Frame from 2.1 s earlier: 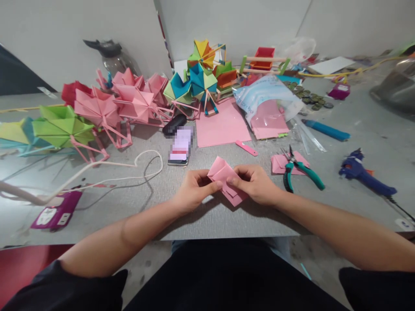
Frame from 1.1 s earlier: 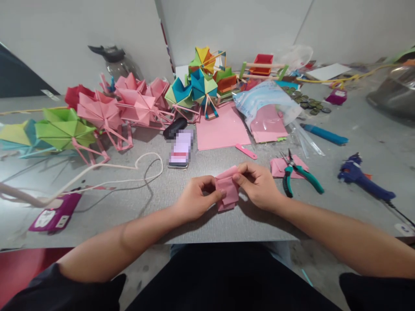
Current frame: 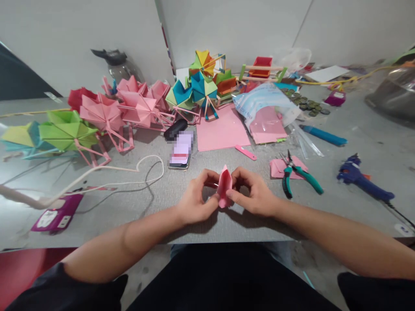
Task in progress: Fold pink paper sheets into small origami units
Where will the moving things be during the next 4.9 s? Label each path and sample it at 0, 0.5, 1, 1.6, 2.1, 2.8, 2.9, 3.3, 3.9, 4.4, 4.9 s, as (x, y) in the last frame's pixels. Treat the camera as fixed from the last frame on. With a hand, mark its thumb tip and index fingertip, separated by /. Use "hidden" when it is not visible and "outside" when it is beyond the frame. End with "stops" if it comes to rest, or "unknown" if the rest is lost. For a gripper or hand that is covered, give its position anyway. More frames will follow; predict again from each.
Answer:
folded pink origami unit: (224, 187) (233, 177) (221, 176) (220, 183) (221, 190) (222, 193) (223, 193) (223, 194) (224, 193) (217, 188) (220, 190)
left hand: (221, 196)/(223, 184) (219, 186)/(226, 173) (219, 174)/(225, 169) (221, 181)/(223, 181) (222, 189)/(225, 183) (225, 189)/(220, 196) (225, 189)/(218, 199) (233, 188)/(228, 195) (231, 186)/(225, 195) (227, 190)/(228, 185) (225, 191)/(229, 191)
right hand: (223, 194)/(231, 190) (226, 184)/(230, 187) (229, 178)/(237, 170) (232, 183)/(228, 177) (233, 183)/(228, 189) (231, 192)/(223, 192) (231, 190)/(225, 189) (230, 186)/(232, 187) (231, 180)/(228, 174) (228, 181)/(230, 181) (227, 186)/(227, 190)

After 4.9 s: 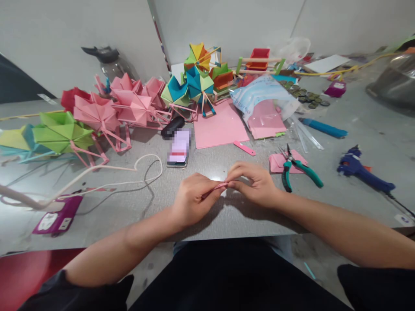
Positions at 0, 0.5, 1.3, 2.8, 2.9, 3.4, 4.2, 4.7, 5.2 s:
folded pink origami unit: (219, 187) (219, 188) (234, 181) (220, 187) (220, 188) (219, 192) (220, 176) (220, 178) (217, 182)
left hand: (224, 188)/(228, 188) (229, 189)/(225, 200) (219, 186)/(221, 186) (219, 192)/(227, 183) (218, 193)/(229, 183) (216, 194)/(226, 184) (222, 184)/(221, 188) (221, 185)/(224, 186) (221, 182)/(218, 177)
right hand: (226, 183)/(225, 187) (225, 184)/(225, 190) (240, 163)/(229, 167) (238, 179)/(232, 180) (238, 179)/(232, 180) (231, 181)/(228, 184) (230, 175)/(226, 179) (226, 180)/(223, 184) (227, 178)/(223, 178)

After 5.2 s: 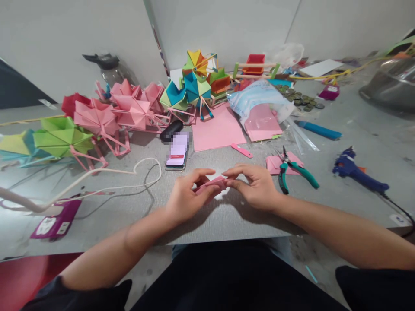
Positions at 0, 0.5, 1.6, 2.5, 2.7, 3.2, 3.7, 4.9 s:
folded pink origami unit: (215, 184) (217, 188) (215, 174) (218, 176) (218, 176) (218, 177) (219, 181) hidden
stack of folded pink origami units: (284, 164) (284, 164) (284, 164) (281, 168) (281, 169) (264, 146) (237, 172) (224, 174)
left hand: (218, 184)/(216, 180) (218, 188)/(211, 193) (211, 173)/(203, 182) (214, 175)/(206, 181) (213, 175)/(205, 181) (212, 176)/(205, 182) (214, 183)/(214, 184) (206, 184)/(218, 178)
right hand: (225, 181)/(220, 180) (227, 183)/(239, 192) (229, 171)/(243, 181) unknown

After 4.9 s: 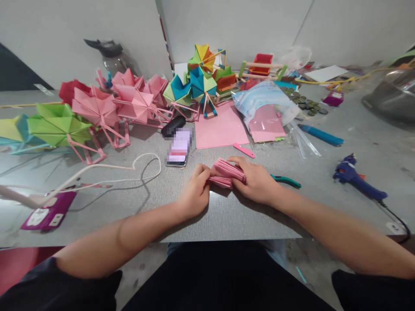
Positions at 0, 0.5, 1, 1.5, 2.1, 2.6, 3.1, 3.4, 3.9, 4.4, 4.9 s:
stack of folded pink origami units: (227, 174) (227, 173) (227, 176) (227, 177) (225, 177) (226, 177) (224, 178) (222, 181) stops
left hand: (207, 182)/(220, 177) (212, 180)/(220, 176) (210, 179)/(215, 180) (206, 179)/(214, 175) (208, 179)/(212, 172) (207, 179)/(211, 174) (201, 176)/(207, 173) (210, 182)/(215, 169) (210, 184)/(226, 170) (212, 183)/(223, 173) (216, 184)/(216, 180)
right hand: (232, 178)/(224, 162) (234, 176)/(227, 162) (230, 181)/(227, 170) (237, 180)/(225, 170) (235, 178)/(235, 175) (237, 181)/(236, 175) (235, 185)/(227, 186) (223, 204)/(223, 189) (231, 199)/(228, 188) (226, 190)/(228, 185) (234, 185)/(234, 184)

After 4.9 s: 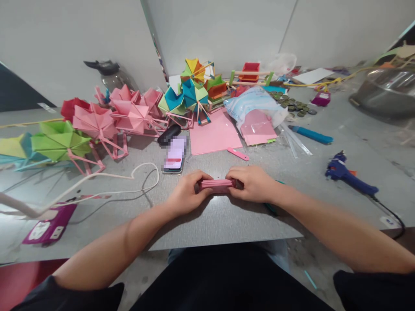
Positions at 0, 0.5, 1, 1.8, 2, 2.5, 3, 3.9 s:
stack of folded pink origami units: (217, 186) (219, 181) (238, 175) (282, 167) stops
teal-handled pliers: (274, 202) (274, 202) (277, 186) (302, 168) (288, 182) stops
small pink craft knife: (238, 154) (238, 154) (238, 154) (238, 154) (238, 154) (238, 154) (238, 154) (224, 165)
left hand: (211, 189)/(211, 185) (210, 184)/(207, 186) (226, 177)/(228, 169) (243, 157)/(241, 156) (215, 153)/(214, 155) (215, 154)/(215, 151) (214, 154)/(213, 143) (217, 152)/(215, 150)
right hand: (229, 189)/(229, 187) (231, 186)/(233, 174) (254, 166)/(258, 160) (266, 147)/(272, 145) (250, 149)/(253, 148) (227, 170)/(226, 154) (225, 168)/(225, 157) (222, 155)/(229, 143)

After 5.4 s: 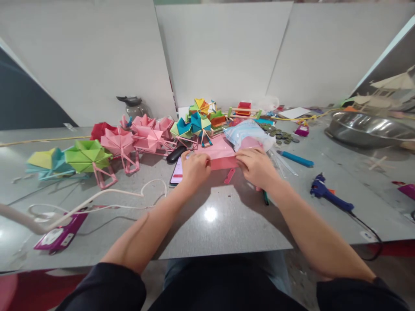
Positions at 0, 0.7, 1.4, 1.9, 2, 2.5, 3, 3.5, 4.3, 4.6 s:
pink paper sheet: (219, 155) (208, 235) (208, 217) (214, 222) (220, 226) (227, 220) (229, 221) (219, 214) (217, 215) (219, 219)
left hand: (207, 163)/(209, 162) (166, 273)/(192, 265) (193, 288)/(205, 282) (256, 287)/(259, 270) (256, 284)/(250, 250) (190, 208)/(188, 198) (208, 223)/(209, 210) (218, 226)/(215, 209) (212, 213)/(214, 193) (217, 216)/(219, 199)
right hand: (236, 161)/(231, 162) (227, 184)/(227, 186) (228, 186)/(221, 185) (237, 205)/(242, 204) (238, 205)/(249, 205) (245, 202)/(249, 202) (255, 196)/(238, 189) (243, 188)/(241, 190) (229, 213)/(227, 202) (233, 219)/(235, 207)

